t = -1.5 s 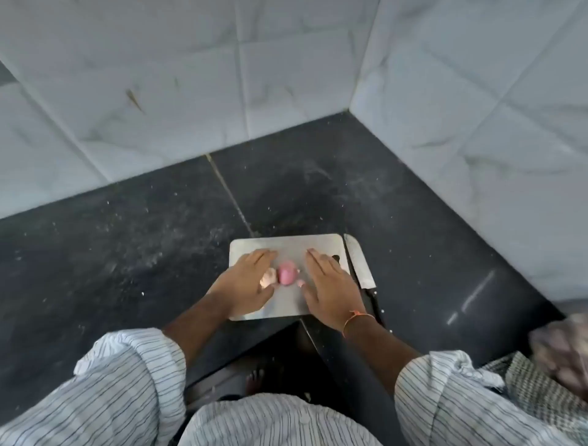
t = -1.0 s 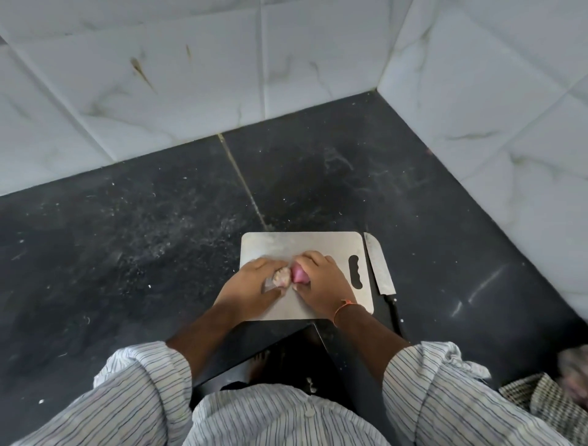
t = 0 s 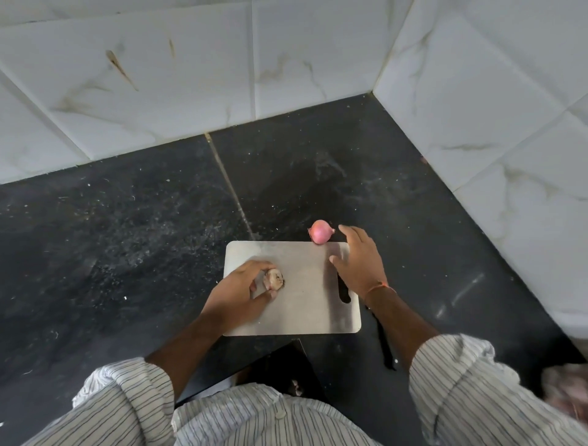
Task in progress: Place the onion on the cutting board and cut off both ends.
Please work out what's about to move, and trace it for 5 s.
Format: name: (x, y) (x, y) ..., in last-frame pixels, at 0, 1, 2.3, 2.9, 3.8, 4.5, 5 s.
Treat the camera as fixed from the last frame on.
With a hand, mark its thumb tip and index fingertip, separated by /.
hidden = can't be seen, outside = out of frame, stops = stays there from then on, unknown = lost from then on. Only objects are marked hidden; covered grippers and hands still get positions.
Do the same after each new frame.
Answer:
black-handled kitchen knife: (379, 322) (351, 311) (291, 308) (282, 318) (274, 298) (277, 305) (278, 308)
right hand: (335, 257)/(342, 229) (344, 326)/(344, 336) (298, 318)/(298, 328) (288, 329)/(289, 340) (281, 308)/(282, 318) (282, 322)/(284, 328) (281, 325)/(283, 329)

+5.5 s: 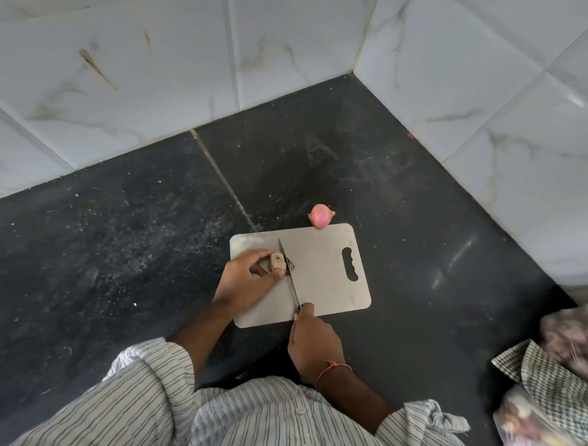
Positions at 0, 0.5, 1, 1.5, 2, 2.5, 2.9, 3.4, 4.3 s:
black-handled kitchen knife: (296, 298) (305, 298) (352, 291) (334, 292) (314, 301) (309, 300) (308, 297) (305, 303) (293, 280)
cut onion end, purple: hidden (295, 265) (352, 256) (348, 263) stops
left hand: (283, 273)/(276, 252) (283, 277)/(276, 255) (287, 263)/(280, 250) (289, 273)/(284, 249) (290, 273)/(286, 258) (287, 273)/(287, 257) (285, 269)/(280, 246) (282, 270)/(279, 248) (280, 272)/(278, 252)
right hand: (295, 321)/(299, 318) (307, 324)/(309, 318) (354, 304)/(354, 312) (333, 308)/(334, 315) (314, 317)/(317, 321) (309, 317)/(311, 319) (308, 315)/(310, 319) (302, 319)/(306, 324) (292, 294)/(295, 301)

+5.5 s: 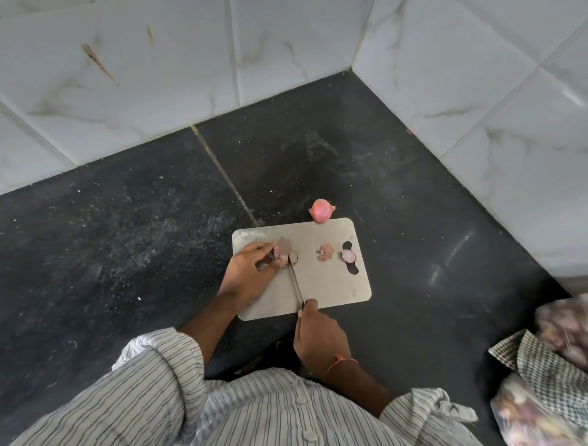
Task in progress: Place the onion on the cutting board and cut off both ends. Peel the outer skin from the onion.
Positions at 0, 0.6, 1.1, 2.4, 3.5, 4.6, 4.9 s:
small pale onion: (280, 252) (278, 255) (278, 256) (279, 267) (300, 275) (312, 269) (315, 271)
black-handled kitchen knife: (300, 294) (343, 298) (349, 290) (327, 290) (335, 288) stops
cut onion end, whitish: (293, 257) (339, 255) hidden (341, 255) stops
left hand: (284, 261)/(277, 244) (282, 258)/(281, 246) (284, 267)/(277, 248) (282, 283)/(283, 256) (306, 278)/(310, 273) (297, 271)/(300, 263) (298, 270)/(303, 267)
right hand: (300, 315)/(304, 318) (342, 314)/(344, 323) (348, 305)/(347, 317) (329, 301)/(335, 313) (314, 292)/(309, 258) (312, 275)/(308, 255) (316, 277)/(310, 257)

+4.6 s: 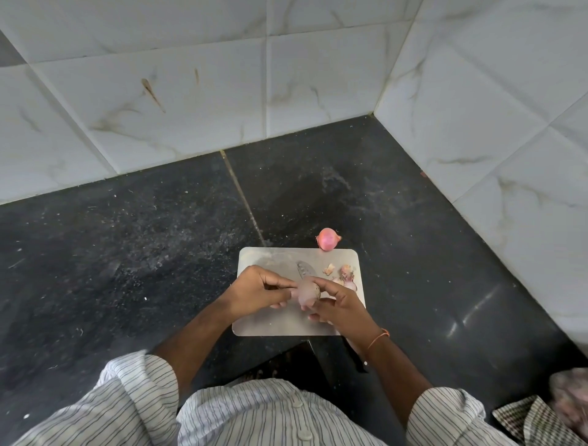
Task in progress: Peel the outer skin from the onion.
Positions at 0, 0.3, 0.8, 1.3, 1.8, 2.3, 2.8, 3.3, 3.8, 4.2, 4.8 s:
small pale onion: (308, 293) (310, 296) (310, 298) (313, 296) (311, 293) (309, 296) (310, 296) (314, 290) (314, 290) (331, 284) (358, 297)
left hand: (293, 293)/(297, 285) (294, 292)/(299, 290) (295, 289)/(296, 292) (291, 288)/(292, 289) (293, 298)/(297, 289) (291, 301)/(297, 294) (291, 298)/(296, 295) (300, 291)/(301, 290) (296, 289)/(297, 292) (302, 274)/(301, 278) (333, 272)/(347, 275)
right hand: (306, 299)/(305, 279) (309, 301)/(307, 281) (309, 305)/(314, 290) (317, 296)/(311, 285) (311, 297)/(312, 283) (309, 299)/(309, 284) (309, 300)/(309, 286) (311, 295)/(315, 278) (316, 293)/(321, 285) (334, 284)/(333, 273) (362, 295)/(363, 287)

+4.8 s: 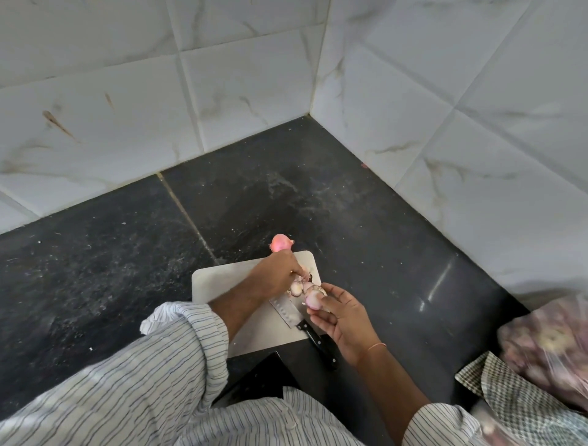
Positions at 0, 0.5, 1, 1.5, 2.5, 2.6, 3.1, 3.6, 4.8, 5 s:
small pale onion: (315, 298) (302, 292) (277, 293) (285, 289) (287, 292) (287, 293) (281, 291) (264, 289) (243, 308) (243, 310)
black-handled kitchen knife: (293, 318) (293, 318) (293, 318) (293, 318) (293, 318) (293, 318) (293, 318) (293, 318) (292, 337) (283, 334)
left hand: (290, 277)/(304, 277) (286, 297)/(292, 260) (275, 303)/(278, 275) (267, 302)/(267, 284) (273, 296)/(272, 296) (270, 296)/(270, 295) (280, 305)/(280, 277) (264, 303)/(260, 283) (249, 319)/(241, 307) (251, 319)/(243, 307)
right hand: (318, 296)/(319, 287) (305, 289)/(302, 283) (279, 292)/(272, 292) (278, 299)/(286, 283) (278, 307)/(290, 286) (278, 308)/(290, 287) (282, 291)/(274, 298) (308, 311)/(314, 305) (293, 346)/(300, 363) (284, 342)/(291, 357)

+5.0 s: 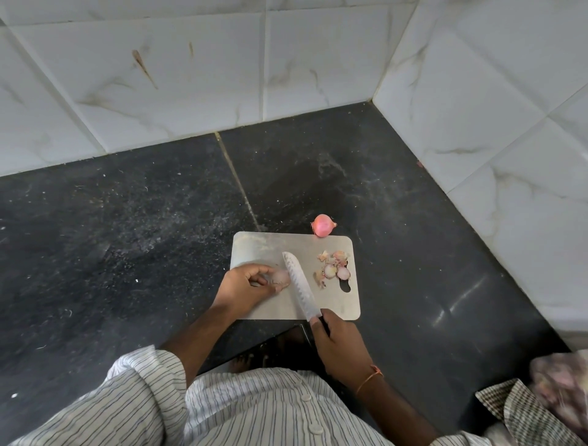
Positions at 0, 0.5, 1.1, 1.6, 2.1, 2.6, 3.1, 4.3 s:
small pale onion: (279, 278) (279, 277) (279, 275) (278, 273) (286, 274) (294, 279) (308, 282) (308, 301)
black-handled kitchen knife: (312, 310) (302, 298) (307, 322) (316, 337) (321, 306) stops
left hand: (285, 288)/(279, 275) (284, 287)/(278, 276) (284, 282)/(278, 274) (286, 279)/(278, 272) (285, 283)/(280, 269) (288, 287)/(287, 271) (307, 291)/(302, 273) (310, 315)/(305, 290)
right hand: (314, 316)/(318, 332) (302, 302)/(305, 312) (306, 331)/(308, 341) (318, 345)/(323, 362) (320, 313)/(327, 320) (320, 314)/(329, 306) (315, 285)/(311, 271) (313, 291)/(302, 282)

